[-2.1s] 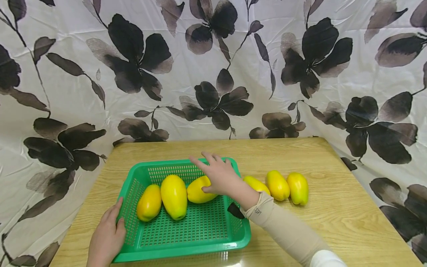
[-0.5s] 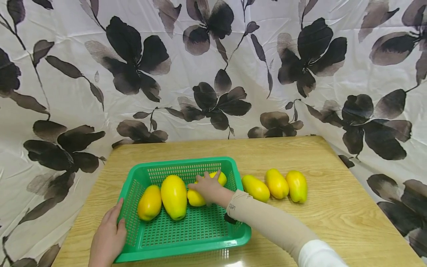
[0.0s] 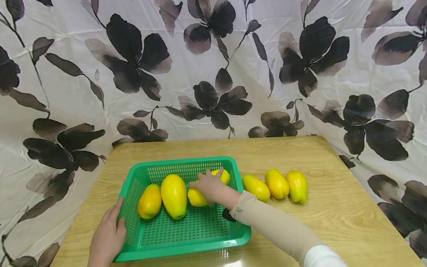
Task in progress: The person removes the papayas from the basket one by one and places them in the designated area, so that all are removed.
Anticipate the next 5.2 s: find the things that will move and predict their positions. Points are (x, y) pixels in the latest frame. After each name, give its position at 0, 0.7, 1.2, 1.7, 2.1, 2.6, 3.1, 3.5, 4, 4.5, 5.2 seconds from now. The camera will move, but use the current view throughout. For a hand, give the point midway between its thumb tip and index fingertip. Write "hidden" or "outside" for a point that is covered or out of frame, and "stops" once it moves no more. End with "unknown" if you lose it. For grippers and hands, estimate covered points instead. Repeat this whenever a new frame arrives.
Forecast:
large yellow papaya: (208, 188) (217, 179) (230, 179) (253, 179) (267, 186) (272, 197) (271, 212) (268, 218) (265, 222) stops
right hand: (195, 194) (203, 186) (215, 186) (236, 184) (249, 189) (257, 200) (255, 218) (252, 225) (249, 231) (250, 232) (248, 228)

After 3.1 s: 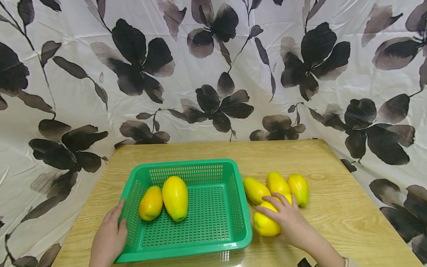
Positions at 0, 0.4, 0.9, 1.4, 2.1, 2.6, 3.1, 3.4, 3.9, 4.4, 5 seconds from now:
large yellow papaya: (273, 215) (271, 219) (268, 223) (266, 225) (264, 223) (264, 223) (263, 217) (259, 211) stops
right hand: (257, 221) (253, 228) (251, 234) (251, 235) (249, 231) (246, 234) (247, 228) (248, 224) (243, 214) (236, 210) (224, 206)

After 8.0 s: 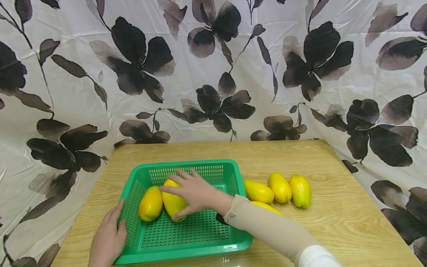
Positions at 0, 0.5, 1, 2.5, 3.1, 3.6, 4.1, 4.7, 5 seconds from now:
large green-tipped yellow papaya: (175, 199) (175, 199) (176, 198) (175, 201) (176, 200) (176, 199) (183, 195) (193, 194) (204, 193)
right hand: (161, 202) (159, 204) (158, 207) (165, 213) (166, 213) (167, 211) (173, 209) (185, 209) (195, 207)

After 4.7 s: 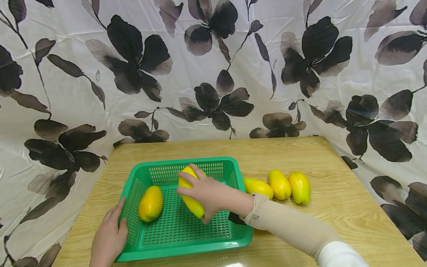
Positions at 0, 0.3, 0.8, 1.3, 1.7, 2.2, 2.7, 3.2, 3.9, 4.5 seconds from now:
large green-tipped yellow papaya: (192, 192) (203, 192) (216, 189) (239, 183) (252, 184) (273, 186) (284, 195) (296, 205) (296, 216) (294, 216)
right hand: (184, 207) (194, 205) (206, 202) (227, 195) (238, 196) (258, 197) (268, 205) (280, 211) (280, 223) (278, 224)

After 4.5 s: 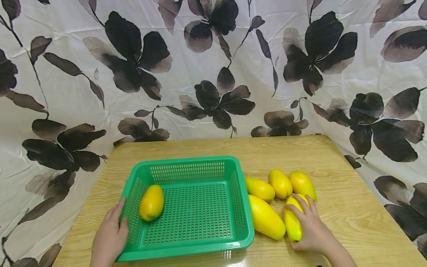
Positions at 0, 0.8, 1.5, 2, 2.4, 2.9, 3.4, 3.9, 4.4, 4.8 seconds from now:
right hand: (280, 224) (278, 224) (272, 213) (263, 199) (247, 194) (225, 188) (192, 187) (166, 195) unknown

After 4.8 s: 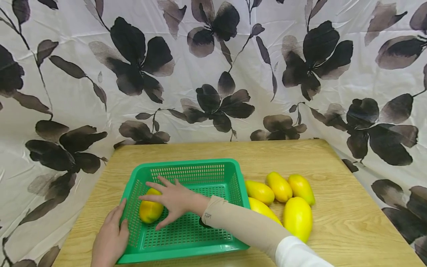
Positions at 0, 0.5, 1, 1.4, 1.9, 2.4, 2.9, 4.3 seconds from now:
small orange-yellow papaya: (151, 205) (151, 205) (150, 209) (151, 210) (151, 210) (158, 210) (176, 198) (209, 185)

